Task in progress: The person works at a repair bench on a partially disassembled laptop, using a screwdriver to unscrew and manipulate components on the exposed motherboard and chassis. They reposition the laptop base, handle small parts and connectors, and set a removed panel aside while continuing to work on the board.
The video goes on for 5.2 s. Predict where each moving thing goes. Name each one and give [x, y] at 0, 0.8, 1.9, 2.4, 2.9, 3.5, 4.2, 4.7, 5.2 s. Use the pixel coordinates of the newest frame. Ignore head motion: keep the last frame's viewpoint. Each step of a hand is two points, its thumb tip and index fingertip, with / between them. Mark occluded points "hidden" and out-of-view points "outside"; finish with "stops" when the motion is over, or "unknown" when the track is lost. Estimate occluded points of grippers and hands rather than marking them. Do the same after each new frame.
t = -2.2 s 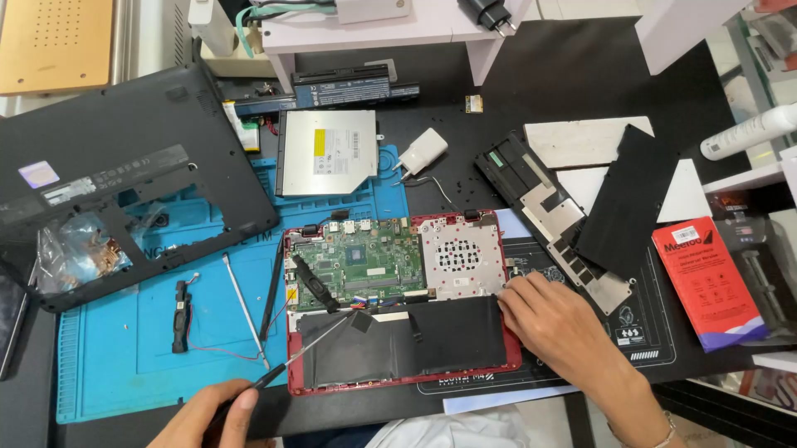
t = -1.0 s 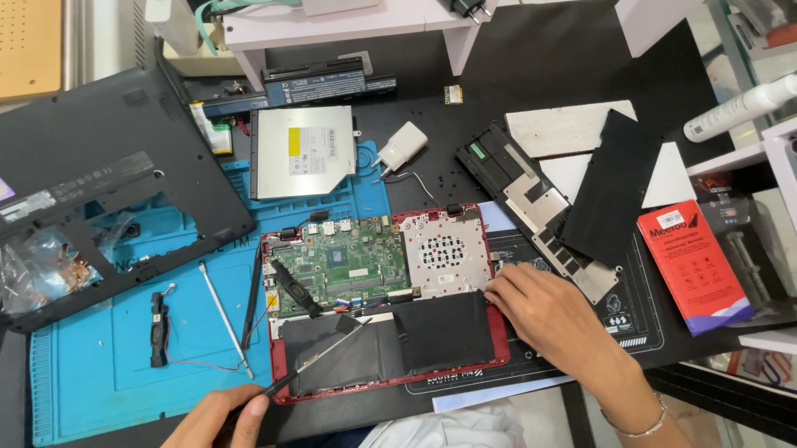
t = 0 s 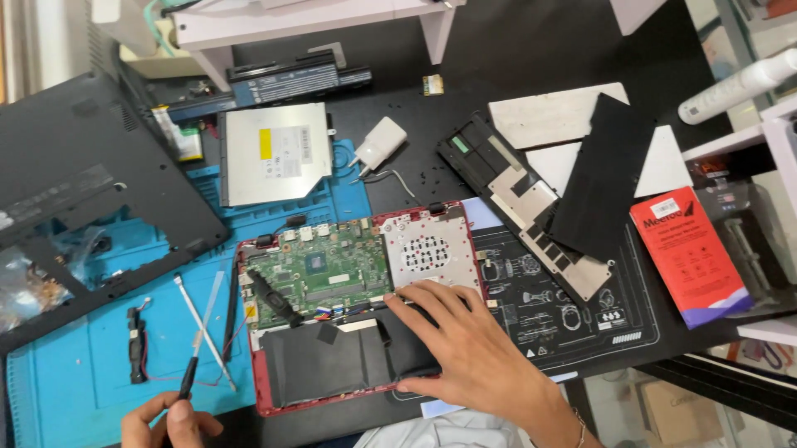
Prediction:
black-handled screwdriver: [192, 367] [65, 401] stops
flat black laptop battery with colored wires: [355, 356] [348, 358] hidden hidden [133, 359] stops
small black laptop speaker: [273, 297] [273, 297] [273, 297] [273, 297] [273, 297] [273, 297] [273, 297] [276, 315] [275, 378]
left hand: [178, 393]/[170, 402] [205, 394]/[184, 393] unknown
right hand: [403, 386]/[394, 298] [403, 386]/[392, 313] [400, 339]/[391, 321] [391, 352]/[386, 330] [388, 352]/[383, 323] [389, 350]/[385, 321] [382, 347]/[381, 327] [374, 342]/[375, 324] [285, 398]/[287, 335]

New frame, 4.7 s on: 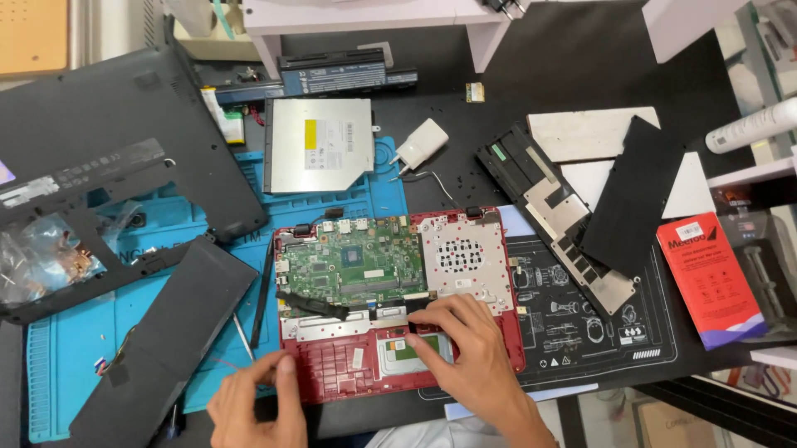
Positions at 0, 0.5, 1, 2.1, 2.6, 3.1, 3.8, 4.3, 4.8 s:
black-handled screwdriver: [188, 361] [188, 361] [188, 361] [188, 361] [226, 365] [247, 374] [190, 369] [175, 372] [175, 372]
flat black laptop battery with colored wires: [166, 342] [166, 342] [181, 341] [120, 361] [112, 381] stops
small black laptop speaker: [314, 305] [319, 366] [379, 361] [494, 315] [499, 321] [355, 335] [322, 345] [361, 355] [367, 362]
small black laptop speaker: [276, 323] [276, 323] [276, 323] [276, 323] [276, 323] [283, 336] [292, 355] [327, 372] [334, 368]
left hand: [289, 358]/[281, 353] [301, 400]/[298, 399] [264, 391]/[189, 343] [224, 387]/[179, 365] [256, 375]/[240, 369] [266, 376]/[255, 365] [221, 371]/[212, 374] [298, 391]/[295, 370] [292, 373]/[263, 357]
right hand: [413, 339]/[415, 321] [329, 387]/[335, 324] [362, 395]/[355, 376] [487, 328]/[474, 308] [494, 330]/[481, 310] [312, 361]/[312, 325] [293, 363]/[293, 339] [334, 379]/[329, 366] [340, 380]/[343, 365]

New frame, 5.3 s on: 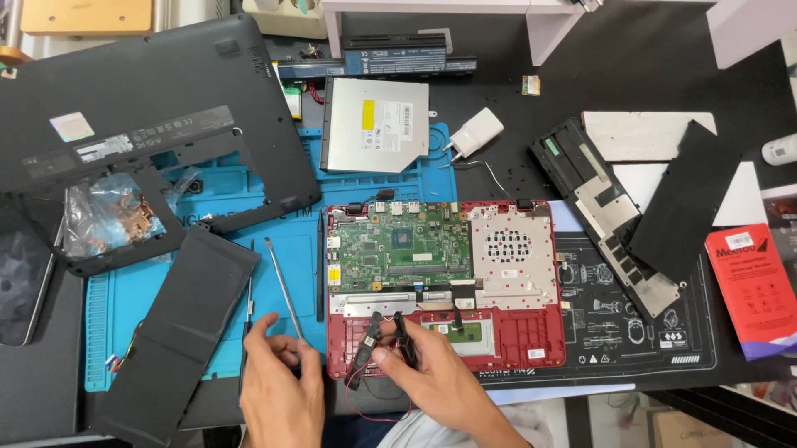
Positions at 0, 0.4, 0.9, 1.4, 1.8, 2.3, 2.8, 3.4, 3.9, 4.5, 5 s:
small black laptop speaker: [406, 341] [392, 344] [398, 339] [397, 337] [396, 337] [396, 338] [396, 337] [359, 349] [363, 336] [370, 334] [372, 338]
small black laptop speaker: [365, 348] [350, 347] [331, 332] [332, 329] [332, 327] [332, 326] [333, 324] stops
left hand: [306, 345]/[269, 318] [347, 366]/[336, 347] [333, 346]/[319, 328] [329, 338]/[320, 323] [328, 338]/[321, 325] [328, 332]/[320, 327] [333, 332]/[330, 298] [330, 333]/[330, 297] [332, 336]/[335, 299] [334, 331]/[338, 289] [333, 331]/[335, 295]
right hand: [379, 352]/[382, 338] [364, 354]/[365, 341] [373, 344]/[375, 330] [370, 341]/[372, 326] [370, 340]/[371, 328] [371, 342]/[372, 329] [372, 342]/[373, 330] [361, 361]/[346, 324] [356, 348]/[352, 303] [361, 342]/[355, 288] [358, 345]/[355, 291]

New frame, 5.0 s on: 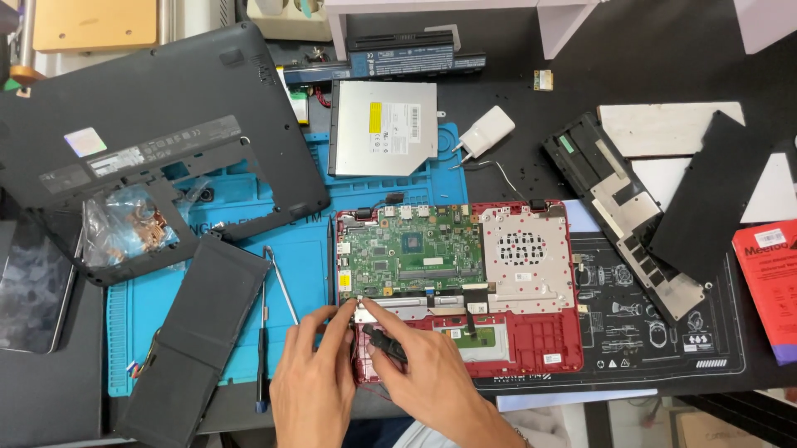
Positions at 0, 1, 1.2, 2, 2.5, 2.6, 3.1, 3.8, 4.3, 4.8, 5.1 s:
left hand: [347, 338]/[348, 301] [345, 347]/[345, 297] [344, 351]/[345, 297] [346, 345]/[348, 299] [350, 346]/[347, 294] [350, 345]/[346, 297] [344, 344]/[349, 288] [355, 341]/[348, 297] [356, 343]/[348, 293] [353, 344]/[344, 293] [335, 347]/[325, 316]

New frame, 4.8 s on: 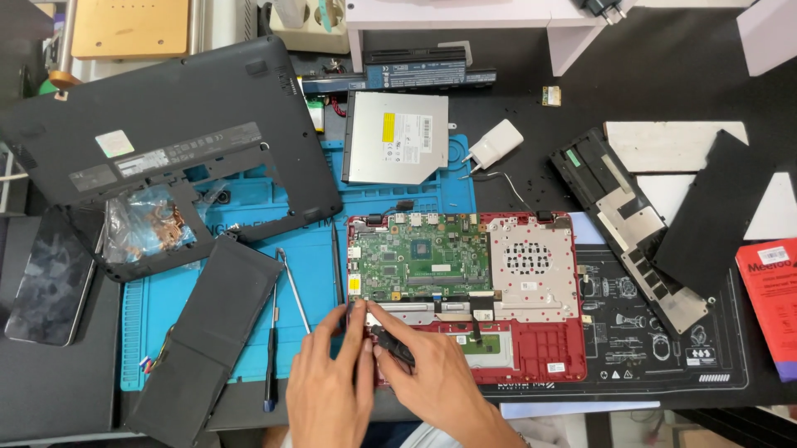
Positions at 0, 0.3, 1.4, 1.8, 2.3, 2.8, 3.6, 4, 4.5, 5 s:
small black laptop speaker: [395, 347] [398, 345] [426, 350] [417, 377] [383, 369] [411, 362] [419, 334] [417, 348] [421, 359] [428, 354]
left hand: [365, 350]/[359, 299] [348, 351]/[339, 321] [355, 372]/[357, 315] [352, 383]/[358, 340] [348, 398]/[359, 348] [359, 390]/[359, 334] [367, 380]/[369, 323] [368, 378]/[369, 321] [365, 382]/[366, 321] [371, 388]/[374, 322]
right hand: [381, 352]/[373, 301] [380, 352]/[372, 303] [403, 358]/[404, 335] [398, 388]/[399, 359] [366, 384]/[376, 356] [402, 369]/[402, 348] [415, 338]/[417, 320] [423, 356]/[411, 330] [437, 362]/[410, 331] [450, 366]/[426, 329]

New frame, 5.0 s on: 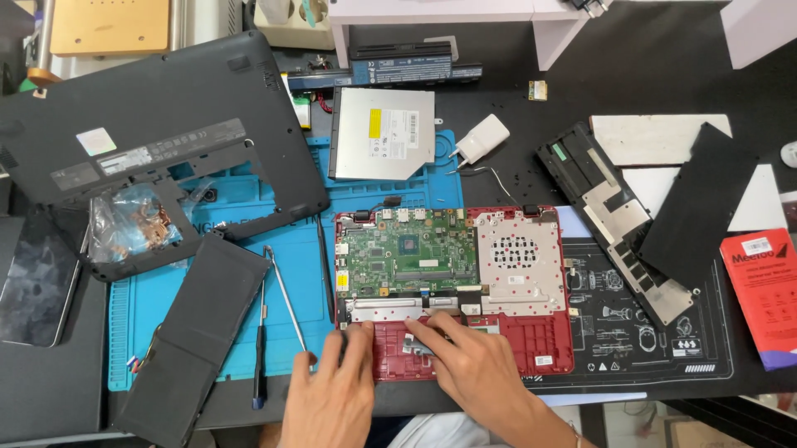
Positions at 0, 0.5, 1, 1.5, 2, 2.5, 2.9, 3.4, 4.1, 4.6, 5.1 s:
small black laptop speaker: [417, 346] [423, 351] [422, 355] [430, 363] [442, 354] [438, 355] [428, 371] [416, 374] [438, 371] [427, 365] [438, 368]
small black laptop speaker: [342, 324] [346, 315] [346, 319] [353, 313] [358, 313] stops
left hand: [360, 380]/[363, 315] [365, 381]/[365, 329] [361, 385]/[367, 350] [376, 372]/[374, 338] [390, 381]/[405, 322] [409, 374]/[414, 313] [403, 377]/[413, 306] [387, 366]/[410, 312] [391, 370]/[411, 316] [372, 375]/[385, 333] [423, 396]/[405, 354]
right hand: [439, 357]/[414, 321] [444, 365]/[420, 324] [447, 368]/[421, 328] [449, 378]/[428, 332] [455, 371]/[433, 327] [452, 368]/[442, 330] [432, 383]/[426, 340] [422, 384]/[412, 339] [433, 382]/[431, 349] [427, 378]/[413, 332] [426, 370]/[419, 336]

